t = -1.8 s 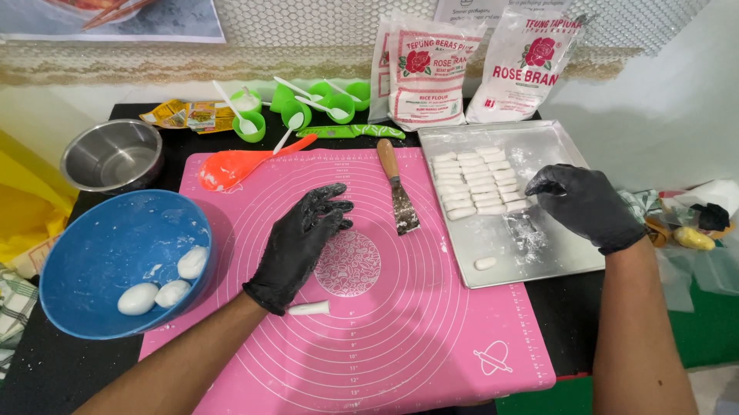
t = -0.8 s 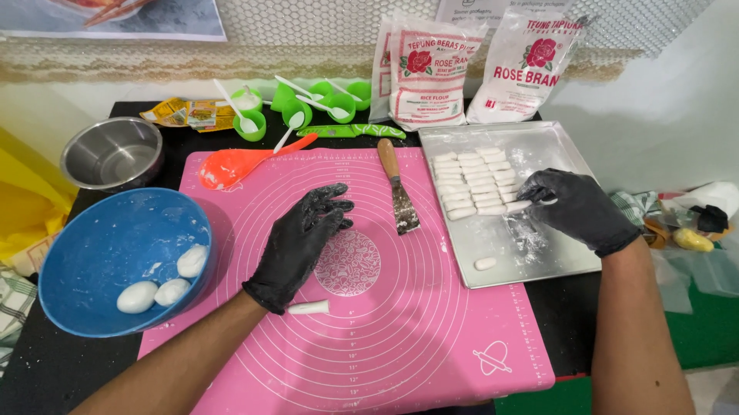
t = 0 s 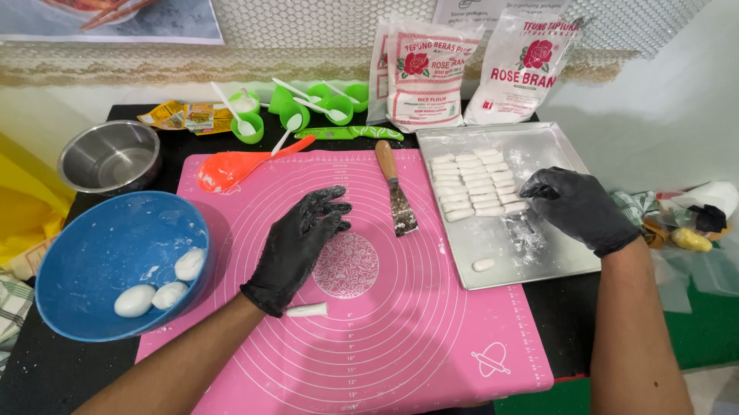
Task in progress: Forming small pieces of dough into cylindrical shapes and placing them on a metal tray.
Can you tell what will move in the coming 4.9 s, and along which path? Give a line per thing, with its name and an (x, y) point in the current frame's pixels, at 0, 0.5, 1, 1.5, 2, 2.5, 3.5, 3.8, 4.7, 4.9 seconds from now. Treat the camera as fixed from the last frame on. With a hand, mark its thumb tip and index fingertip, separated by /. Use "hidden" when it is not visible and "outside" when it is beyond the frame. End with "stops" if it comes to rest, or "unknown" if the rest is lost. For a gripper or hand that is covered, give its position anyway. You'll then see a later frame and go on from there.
metal scraper with wooden handle: (395, 188) (395, 188) (395, 188) (395, 188) (333, 227) (319, 258) (333, 248) (336, 277) (374, 179) (389, 166)
small white dough cylinder: (306, 310) (306, 310) (306, 310) (306, 310) (306, 310) (312, 329) (331, 315) (362, 331) (339, 280) (338, 285)
left hand: (333, 216)/(341, 193) (336, 215)/(340, 191) (323, 201)/(301, 163) (314, 187)/(274, 153) (279, 178)/(267, 156) (261, 180)/(283, 159) (254, 182)/(281, 160) (248, 176)/(284, 158) (340, 228)/(330, 237) (356, 255)/(328, 265)
right hand: (542, 206)/(526, 195) (513, 190)/(519, 183) (436, 218)/(430, 198) (383, 204)/(383, 166) (323, 246)/(324, 211) (312, 274)/(306, 243) (327, 268)/(319, 239) (337, 285)/(321, 262) (366, 192)/(372, 168) (378, 180)/(384, 158)

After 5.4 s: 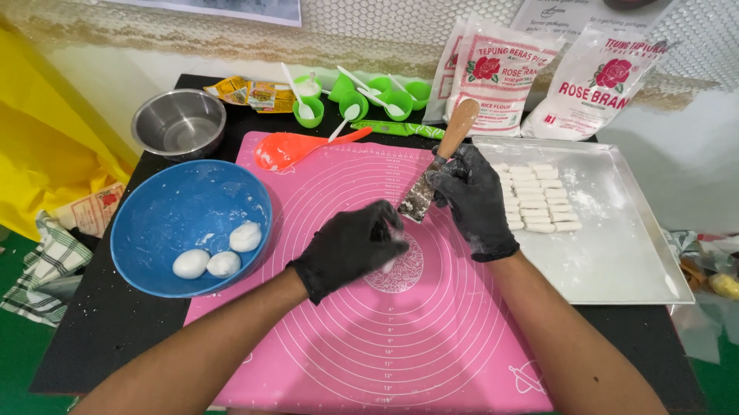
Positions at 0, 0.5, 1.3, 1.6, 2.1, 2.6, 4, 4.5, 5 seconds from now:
metal scraper with wooden handle: (439, 161) (451, 160) (442, 169) (440, 173) (435, 179) (439, 178) (463, 180) stops
small white dough cylinder: (393, 237) (384, 204) (386, 206) (387, 209) (388, 210) (391, 212) (377, 199) (393, 194) (385, 194)
left hand: (406, 245)/(399, 231) (374, 194)/(378, 179) (389, 205)/(383, 185) (391, 207)/(386, 187) (393, 211)/(388, 192) (396, 215)/(391, 198) (378, 197)/(373, 182) (389, 200)/(389, 189) (392, 202)/(387, 184)
right hand: (431, 175)/(441, 159) (437, 169)/(451, 152) (431, 179)/(447, 160) (425, 184)/(444, 165) (418, 187)/(441, 169) (427, 181)/(443, 164) (385, 222)/(393, 189) (403, 196)/(403, 177) (401, 197)/(408, 182)

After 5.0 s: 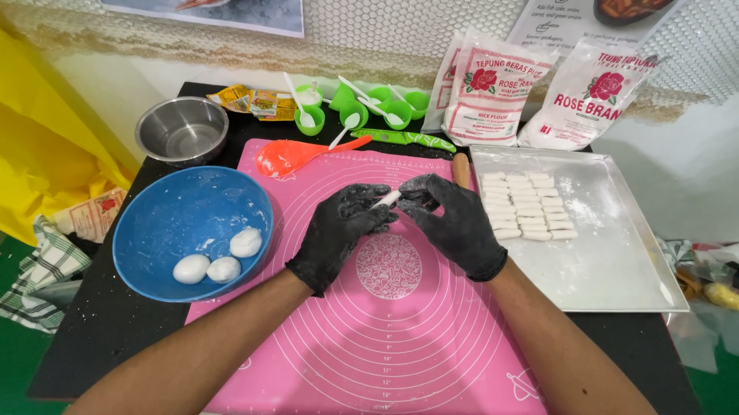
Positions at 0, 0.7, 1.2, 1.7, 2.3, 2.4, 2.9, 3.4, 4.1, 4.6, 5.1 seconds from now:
small white dough cylinder: (386, 201) (372, 198) (371, 199) (370, 198) (379, 199) (383, 198) (397, 200) (382, 200) (387, 204) stops
left hand: (393, 208)/(388, 190) (386, 193)/(378, 181) (386, 197)/(380, 185) (382, 196)/(377, 184) (368, 190)/(378, 179) (366, 190)/(379, 175) (375, 195)/(385, 179) (382, 200)/(380, 180) (392, 206)/(385, 191) (387, 200)/(382, 177) (384, 197)/(383, 176)
right hand: (401, 203)/(408, 188) (398, 212)/(399, 195) (399, 217)/(399, 199) (397, 222)/(397, 198) (398, 209)/(407, 179) (390, 216)/(404, 176) (387, 221)/(402, 177) (386, 228)/(393, 188) (396, 211)/(402, 195) stops

